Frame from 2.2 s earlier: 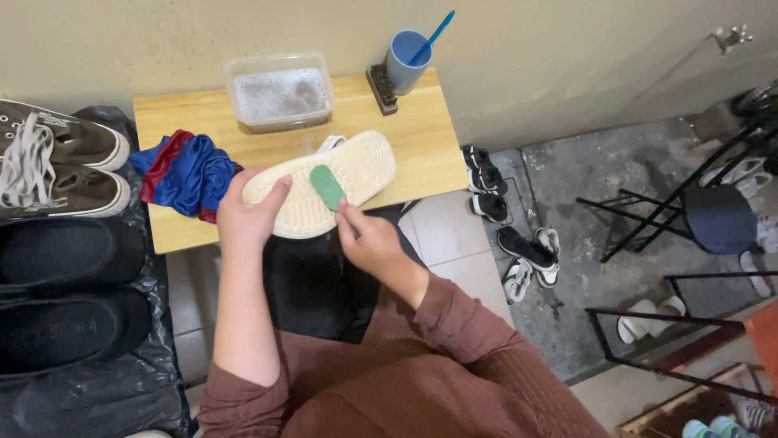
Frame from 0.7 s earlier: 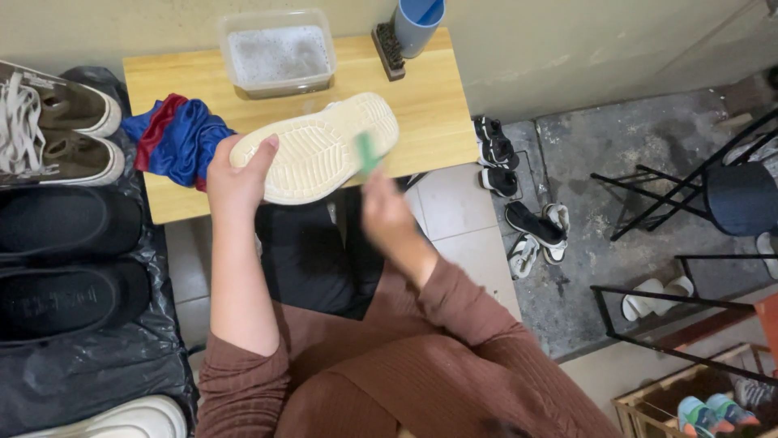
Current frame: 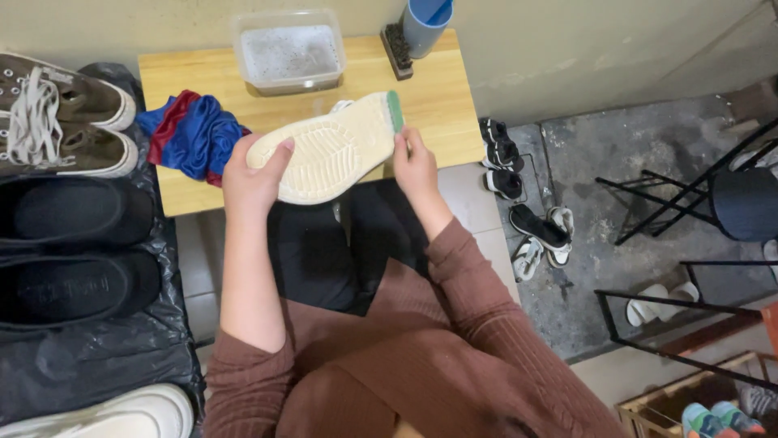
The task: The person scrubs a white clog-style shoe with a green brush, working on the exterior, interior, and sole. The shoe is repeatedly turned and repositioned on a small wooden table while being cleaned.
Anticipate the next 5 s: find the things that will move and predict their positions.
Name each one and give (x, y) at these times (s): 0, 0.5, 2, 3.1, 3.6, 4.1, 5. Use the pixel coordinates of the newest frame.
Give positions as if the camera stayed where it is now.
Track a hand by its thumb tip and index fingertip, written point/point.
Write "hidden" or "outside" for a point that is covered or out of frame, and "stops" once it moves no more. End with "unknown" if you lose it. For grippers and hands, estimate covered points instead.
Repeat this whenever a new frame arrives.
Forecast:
green scrub brush: (396, 118) (365, 115) (335, 108) (381, 129) (399, 137) (364, 133) (419, 124)
left hand: (290, 144)/(266, 136) (227, 128)/(264, 127) (245, 131)/(258, 130) (244, 129)/(258, 129) (274, 123)/(265, 128) (306, 148)/(272, 129) (300, 136)/(272, 122)
right hand: (398, 137)/(397, 134) (364, 145)/(365, 138) (341, 133)/(343, 126) (384, 153)/(385, 148) (398, 161)/(397, 156) (371, 161)/(370, 153) (422, 141)/(419, 141)

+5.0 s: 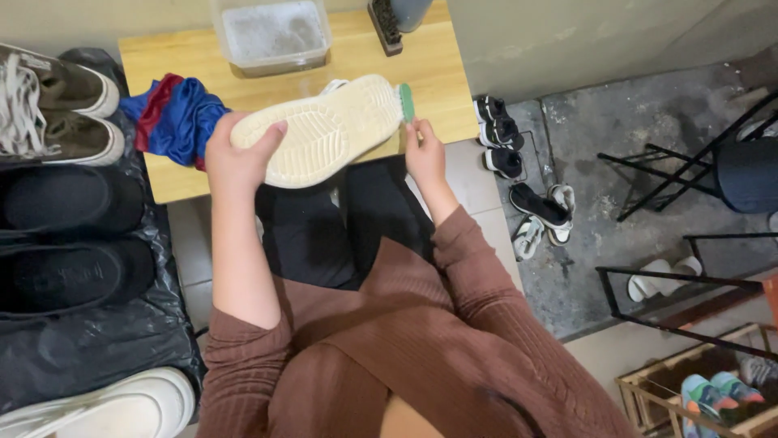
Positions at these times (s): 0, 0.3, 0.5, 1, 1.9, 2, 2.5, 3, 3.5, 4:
green scrub brush: (407, 108) (387, 127) (397, 132) (360, 155) (392, 92) (357, 116) (345, 129) (357, 96) (386, 95) (345, 131)
left hand: (283, 126)/(253, 112) (280, 126)/(251, 114) (279, 124)/(250, 114) (281, 126)/(252, 115) (291, 130)/(264, 117) (290, 133)/(262, 120) (296, 134)/(266, 118) (292, 134)/(261, 119) (301, 165)/(244, 117) (321, 177)/(250, 114)
right hand: (410, 126)/(408, 126) (389, 150)/(391, 147) (396, 154)/(396, 154) (365, 181)/(370, 173) (392, 114)/(392, 115) (362, 149)/(364, 146) (354, 159)/(355, 144) (360, 122)/(364, 123) (390, 119)/(390, 117) (348, 163)/(348, 155)

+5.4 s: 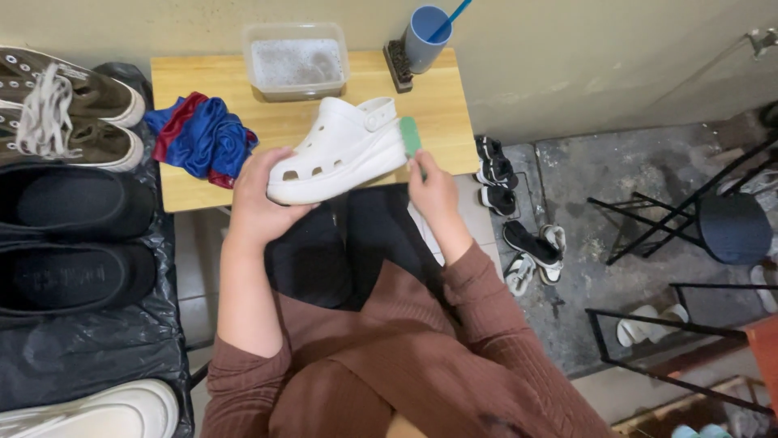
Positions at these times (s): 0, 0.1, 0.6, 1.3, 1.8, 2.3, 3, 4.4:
white clog shoe: (340, 153) (341, 153) (341, 152) (344, 149) (339, 152) (342, 152) (336, 145) (330, 141)
green scrub brush: (411, 141) (377, 161) (362, 171) (302, 178) (339, 140) (338, 170) (366, 163) (406, 136)
left hand: (316, 208)/(288, 151) (315, 206)/(290, 148) (303, 204)/(285, 147) (302, 201)/(285, 144) (307, 201)/(277, 143) (308, 201)/(287, 142) (297, 192)/(290, 153) (310, 167)/(261, 139)
right hand: (410, 164)/(411, 155) (382, 191)/(381, 184) (370, 197)/(372, 195) (315, 210)/(315, 193) (348, 171)/(351, 161) (345, 202)/(346, 200) (374, 190)/(379, 186) (401, 163)/(406, 158)

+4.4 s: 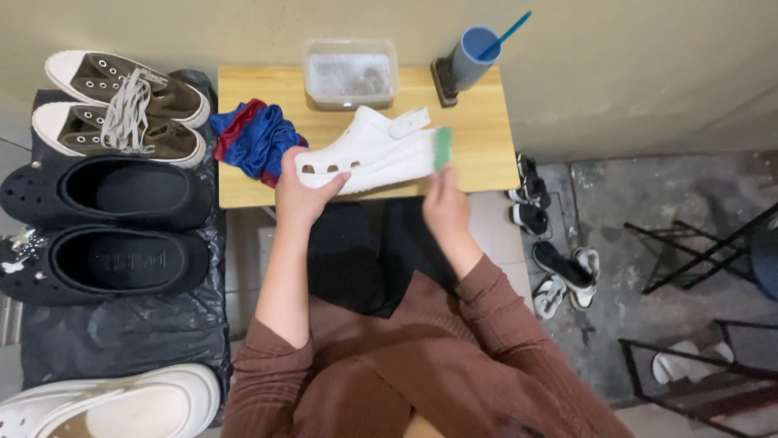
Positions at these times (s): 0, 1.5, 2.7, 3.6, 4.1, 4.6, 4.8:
white clog shoe: (368, 153) (373, 157) (372, 176) (364, 175) (375, 176) (358, 177) (358, 177)
green scrub brush: (441, 152) (446, 164) (476, 166) (378, 89) (423, 92) (388, 174) (384, 191)
left hand: (347, 178)/(304, 149) (344, 195)/(304, 168) (430, 186)/(415, 155) (395, 171)/(387, 165) (389, 201)/(380, 164) (377, 203)/(369, 171) (378, 201)/(369, 180)
right hand: (434, 178)/(440, 173) (440, 185)/(443, 183) (481, 186)/(480, 184) (391, 97)/(393, 95) (431, 96)/(437, 109) (399, 186)/(404, 184) (395, 195)/(397, 194)

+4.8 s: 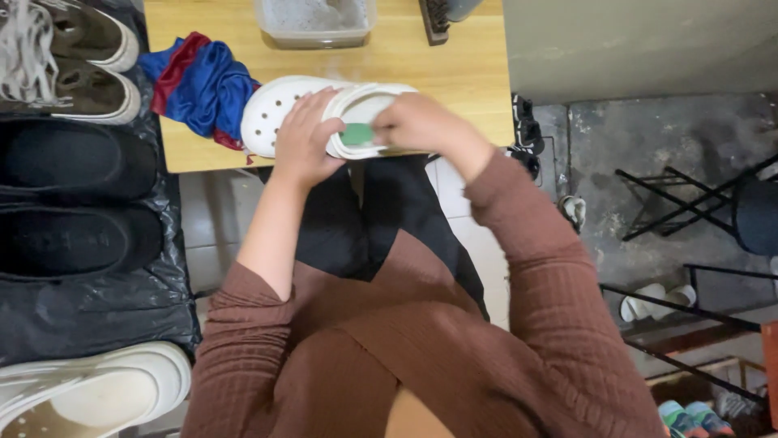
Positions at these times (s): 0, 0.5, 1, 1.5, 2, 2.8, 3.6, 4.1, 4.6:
white clog shoe: (331, 118) (337, 116) (338, 112) (332, 105) (326, 105) (328, 107) (328, 115) (322, 124) (328, 134)
green scrub brush: (362, 134) (393, 126) (410, 113) (382, 106) (384, 102) (397, 119) (363, 126) (365, 135) (366, 146)
left hand: (355, 146)/(342, 122) (358, 136)/(347, 122) (354, 135)/(348, 125) (356, 137)/(346, 107) (353, 139)/(338, 90) (354, 137)/(334, 83) (356, 137)/(335, 88) (356, 152)/(332, 94) (350, 162)/(332, 105)
right hand: (374, 139)/(377, 137) (414, 132)/(412, 131) (434, 120)/(432, 114) (404, 117)/(395, 108) (411, 125)/(398, 109) (414, 132)/(410, 127) (374, 136)/(370, 130) (381, 133)/(378, 139) (387, 151)/(374, 148)

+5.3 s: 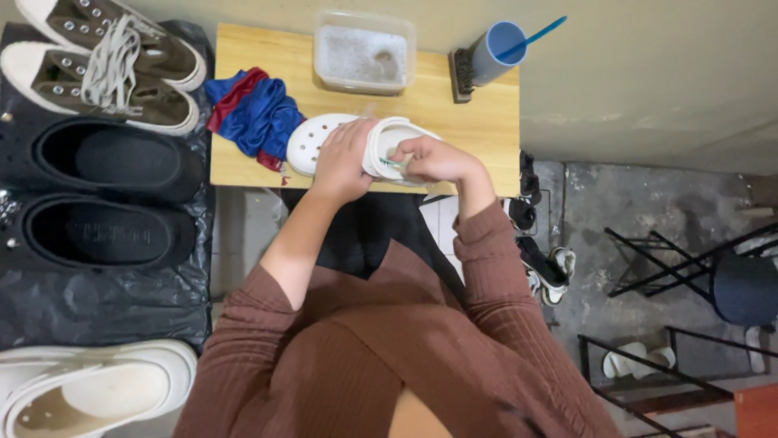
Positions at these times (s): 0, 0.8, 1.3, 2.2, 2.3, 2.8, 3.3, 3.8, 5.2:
white clog shoe: (365, 148) (370, 138) (372, 137) (369, 133) (370, 133) (368, 132) (369, 132) (366, 135) (364, 141)
green scrub brush: (396, 163) (408, 113) (385, 129) (444, 130) (449, 139) (451, 147) (451, 144) (446, 152) (415, 148)
left hand: (367, 170)/(376, 120) (379, 165)/(372, 111) (374, 159)/(368, 110) (383, 161)/(374, 106) (385, 159)/(377, 103) (385, 155)/(375, 105) (383, 154)/(375, 105) (383, 158)/(372, 107) (380, 169)/(368, 114)
right hand: (406, 170)/(389, 162) (408, 133)/(411, 131) (387, 154)/(388, 152) (443, 151)/(445, 148) (453, 162)/(454, 164) (455, 165)/(458, 172) (454, 162)/(456, 170) (440, 172)/(445, 181) (428, 160)/(427, 154)

